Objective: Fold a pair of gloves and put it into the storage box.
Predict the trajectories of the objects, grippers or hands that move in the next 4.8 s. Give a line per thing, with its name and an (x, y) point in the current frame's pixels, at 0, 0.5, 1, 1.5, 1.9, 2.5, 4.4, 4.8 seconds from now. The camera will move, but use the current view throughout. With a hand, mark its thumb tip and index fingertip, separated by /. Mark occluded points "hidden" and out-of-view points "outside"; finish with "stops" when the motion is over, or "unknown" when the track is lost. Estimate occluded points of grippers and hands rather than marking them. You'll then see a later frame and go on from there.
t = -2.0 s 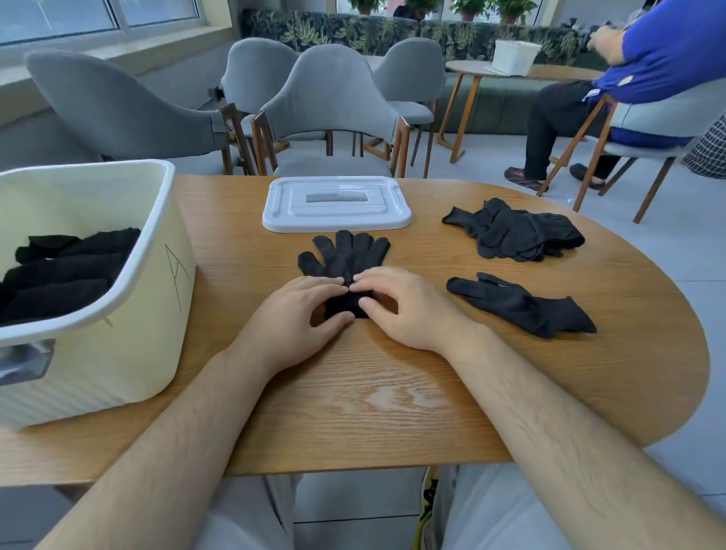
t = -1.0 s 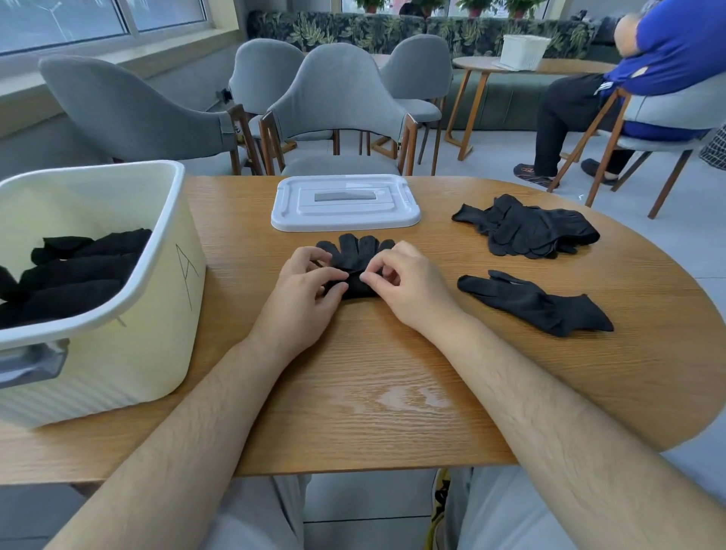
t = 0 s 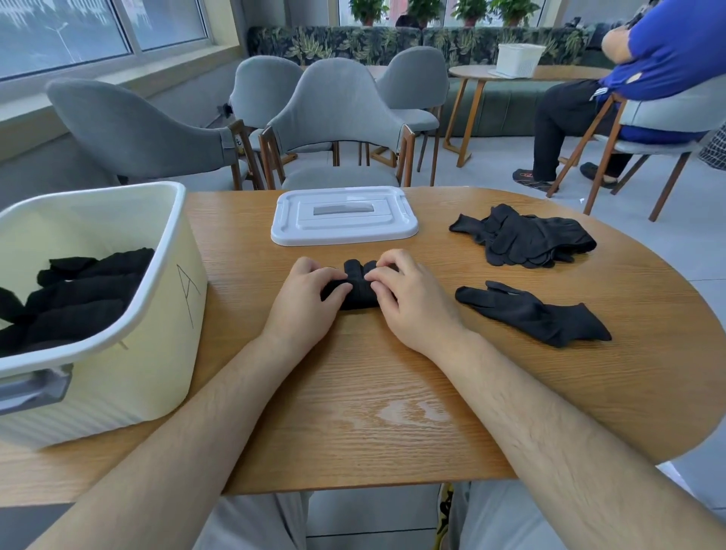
pair of black gloves: (356, 288) (356, 289) (362, 286) (367, 279) (368, 270) (339, 243) (96, 258) (84, 259)
left hand: (347, 283)/(346, 272) (338, 303)/(343, 287) (343, 272)/(341, 271) (357, 289)/(354, 272) (349, 271)/(345, 277) (324, 231)/(318, 237) (71, 239)/(70, 236) (59, 222)/(85, 222)
right hand: (375, 283)/(368, 278) (372, 289)/(365, 276) (374, 261)/(380, 273) (378, 258)/(376, 303) (377, 262)/(377, 268) (356, 237)/(355, 237) (123, 244)/(142, 230) (103, 208)/(103, 220)

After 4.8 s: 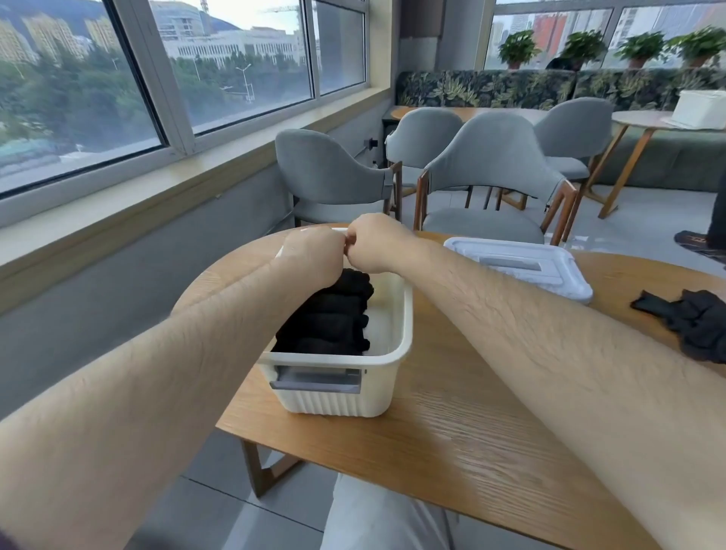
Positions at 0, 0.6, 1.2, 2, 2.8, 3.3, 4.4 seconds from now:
black glove: outside outside outside (580, 353) (552, 324) (537, 340) (539, 338)
left hand: (329, 254)/(338, 254) (551, 256)/(548, 276) (564, 329)/(558, 347) (554, 312)/(557, 308) (559, 330)/(555, 320) (547, 324)/(512, 281) (543, 348)/(544, 339)
right hand: (358, 248)/(356, 257) (568, 246)/(560, 271) (575, 324)/(568, 352) (582, 310)/(574, 303) (553, 315)/(565, 293) (547, 330)/(552, 311) (554, 342)/(539, 321)

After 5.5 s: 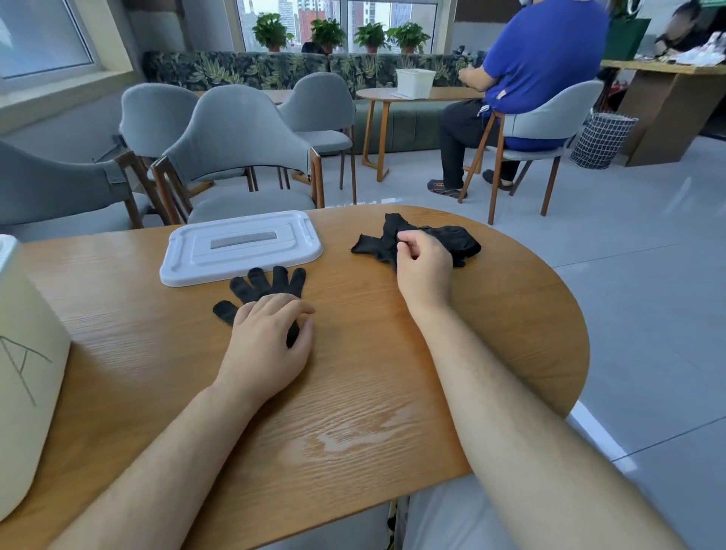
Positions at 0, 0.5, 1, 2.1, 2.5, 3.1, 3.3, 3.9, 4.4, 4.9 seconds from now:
black glove: (265, 295) (198, 343) stops
black glove: (399, 238) (277, 310) (267, 315) (270, 308) (227, 206) (253, 309) (254, 312) (259, 321) stops
left hand: (308, 321)/(313, 313) (242, 272)/(267, 277) (250, 286)/(244, 279) (245, 334)/(247, 341) (243, 345)/(248, 339) (251, 357)/(226, 342) (251, 359)/(227, 343) (260, 364)/(260, 355) stops
right hand: (407, 243)/(402, 232) (284, 294)/(272, 291) (259, 269)/(261, 252) (266, 270)/(265, 264) (243, 187)/(231, 180) (270, 340)/(265, 336) (269, 349)/(264, 349) (242, 310)/(239, 302) (253, 288)/(261, 299) (259, 286)/(261, 293)

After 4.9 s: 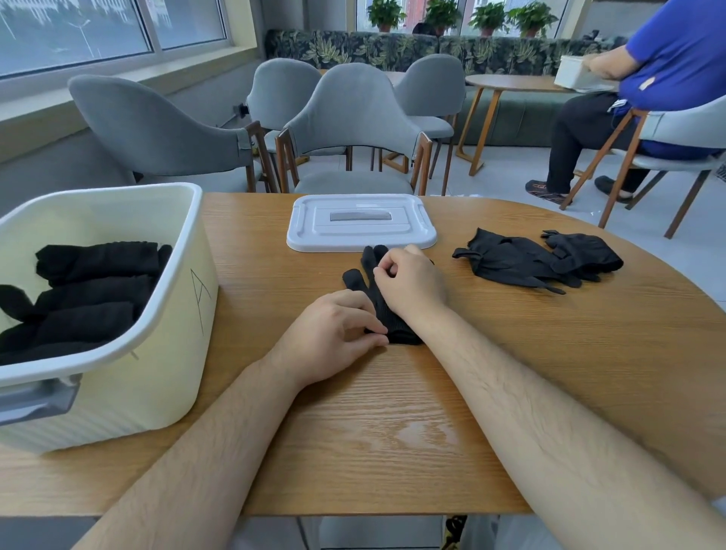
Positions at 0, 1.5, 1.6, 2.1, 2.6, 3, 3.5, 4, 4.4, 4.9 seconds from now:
black glove: (385, 311) (385, 311) (385, 311) (385, 311) (385, 311) (385, 311) (396, 302) (397, 298) (397, 297) (391, 295)
black glove: (382, 299) (400, 288) (399, 289) (396, 291) (405, 291) (403, 286) (383, 291) stops
left hand: (387, 339)/(385, 333) (407, 341)/(408, 335) (410, 342)/(408, 335) (407, 342)/(407, 337) (398, 320)/(397, 320) (378, 303)/(377, 293) (380, 324)/(378, 293) (388, 336)/(375, 308) (370, 303)/(358, 301) (379, 305)/(373, 298)
right hand: (380, 265)/(380, 272) (422, 247)/(425, 238) (399, 247)/(405, 252) (393, 255)/(414, 247) (417, 254)/(445, 242) (417, 296)/(417, 283) (388, 307)/(387, 290) (394, 316)/(397, 314) (401, 299)/(400, 282) (399, 300)/(395, 292)

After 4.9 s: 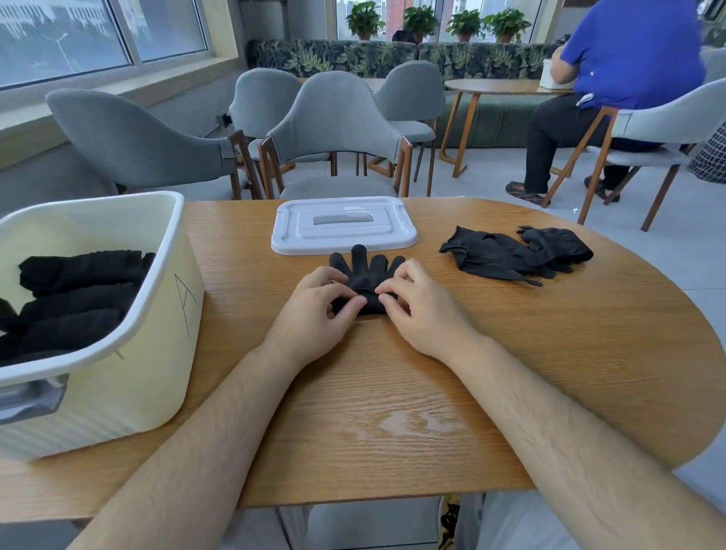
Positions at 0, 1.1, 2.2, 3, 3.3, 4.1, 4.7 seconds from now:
black glove: (364, 287) (365, 298) (364, 297) (361, 274) (330, 243) (24, 250) (87, 277)
black glove: (364, 285) (365, 296) (363, 294) (359, 271) (329, 240) (29, 247) (88, 275)
left hand: (361, 302)/(356, 297) (353, 324)/(351, 293) (355, 308)/(350, 287) (334, 262)/(339, 274) (312, 235)/(290, 215) outside/(8, 222) (40, 267)/(52, 265)
right hand: (381, 297)/(377, 290) (385, 311)/(374, 289) (381, 273)/(379, 314) (380, 265)/(374, 269) (353, 239)/(351, 246) (82, 243)/(80, 240) (92, 269)/(134, 257)

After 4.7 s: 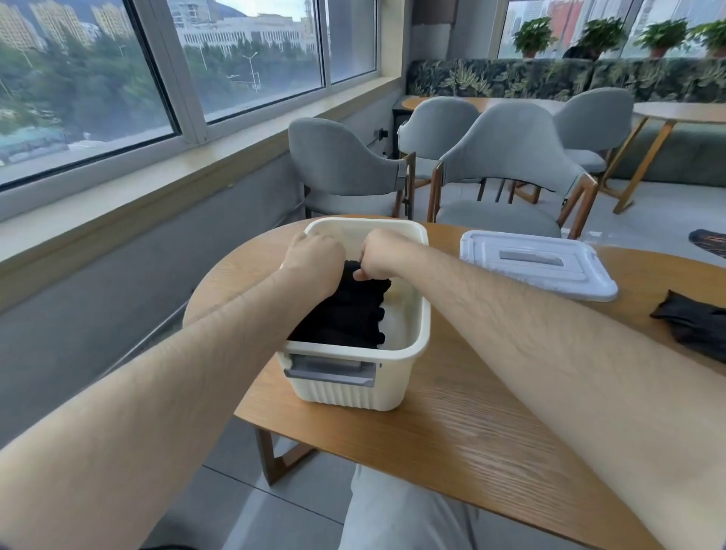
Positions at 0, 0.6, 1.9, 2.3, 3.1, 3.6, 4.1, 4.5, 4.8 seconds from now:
black glove: (354, 280) (398, 288) stops
black glove: (354, 278) (398, 286) stops
black glove: (698, 323) (698, 323) (722, 325) (668, 319) (627, 346) (649, 361) (649, 361) (649, 361) (620, 355)
black glove: hidden hidden hidden outside outside outside (657, 328) (567, 351) (550, 351)
left hand: (325, 266)/(326, 264) (479, 188)/(474, 206) (694, 346)/(683, 312) (682, 328)/(667, 306) (665, 336)/(661, 333) (707, 343)/(710, 333) (629, 288)/(626, 299) (553, 336)/(526, 314) (543, 344)/(513, 300)
right hand: (353, 273)/(375, 268) (488, 206)/(500, 233) (717, 343)/(704, 342) (683, 335)/(678, 334) outside outside/(715, 349) (685, 327)/(668, 331) (587, 346)/(580, 320) (634, 358)/(602, 340)

